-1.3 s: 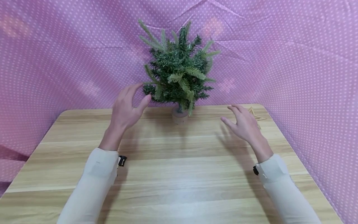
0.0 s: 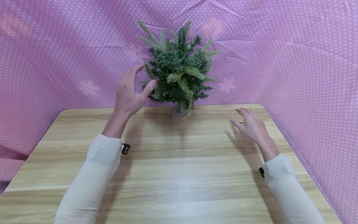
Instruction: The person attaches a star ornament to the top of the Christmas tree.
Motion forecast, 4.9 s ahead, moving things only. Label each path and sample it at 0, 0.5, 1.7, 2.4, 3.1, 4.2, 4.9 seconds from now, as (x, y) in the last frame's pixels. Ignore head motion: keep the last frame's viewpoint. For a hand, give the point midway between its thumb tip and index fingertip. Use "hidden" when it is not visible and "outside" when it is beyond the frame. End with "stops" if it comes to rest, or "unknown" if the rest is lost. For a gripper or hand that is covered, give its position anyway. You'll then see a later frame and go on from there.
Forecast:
left hand: (147, 73) (148, 69) (161, 61) (167, 59) (171, 57) (177, 61) (177, 62)
right hand: (231, 114) (235, 115) (241, 113) (244, 113) (247, 114) (251, 117) (253, 120)

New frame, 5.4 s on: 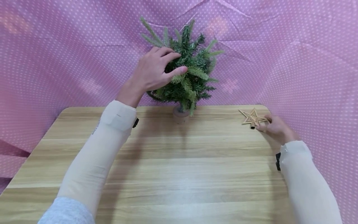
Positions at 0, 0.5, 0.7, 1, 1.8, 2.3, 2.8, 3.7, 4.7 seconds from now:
gold star tree topper: (253, 118) (253, 120) (253, 120) (251, 118) (246, 107) (244, 103) (243, 99) (239, 91) (234, 80)
right hand: (257, 123) (257, 126) (257, 126) (255, 122) (251, 111) (249, 108) (248, 104) (244, 96) (240, 86)

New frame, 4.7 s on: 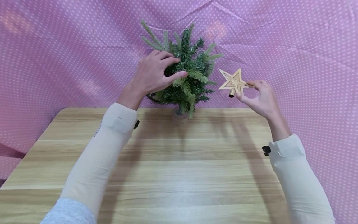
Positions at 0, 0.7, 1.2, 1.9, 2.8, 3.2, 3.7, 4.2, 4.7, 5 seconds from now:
gold star tree topper: (233, 83) (232, 73) (228, 67) (226, 61) (221, 49) (220, 45) (219, 37) (216, 30) (214, 25) (212, 19)
right hand: (239, 89) (237, 81) (233, 75) (232, 69) (226, 58) (225, 54) (224, 47) (220, 41) (218, 35) (214, 31)

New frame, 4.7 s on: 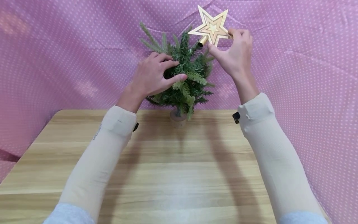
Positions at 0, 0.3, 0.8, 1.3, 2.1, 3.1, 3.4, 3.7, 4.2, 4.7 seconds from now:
gold star tree topper: (212, 27) (210, 22) (207, 17) (204, 12) (201, 13) (201, 13) (201, 13) (200, 13) (197, 16) (196, 20)
right hand: (216, 38) (213, 33) (210, 27) (208, 23) (203, 24) (203, 26) (203, 27) (203, 26) (202, 27) (201, 31)

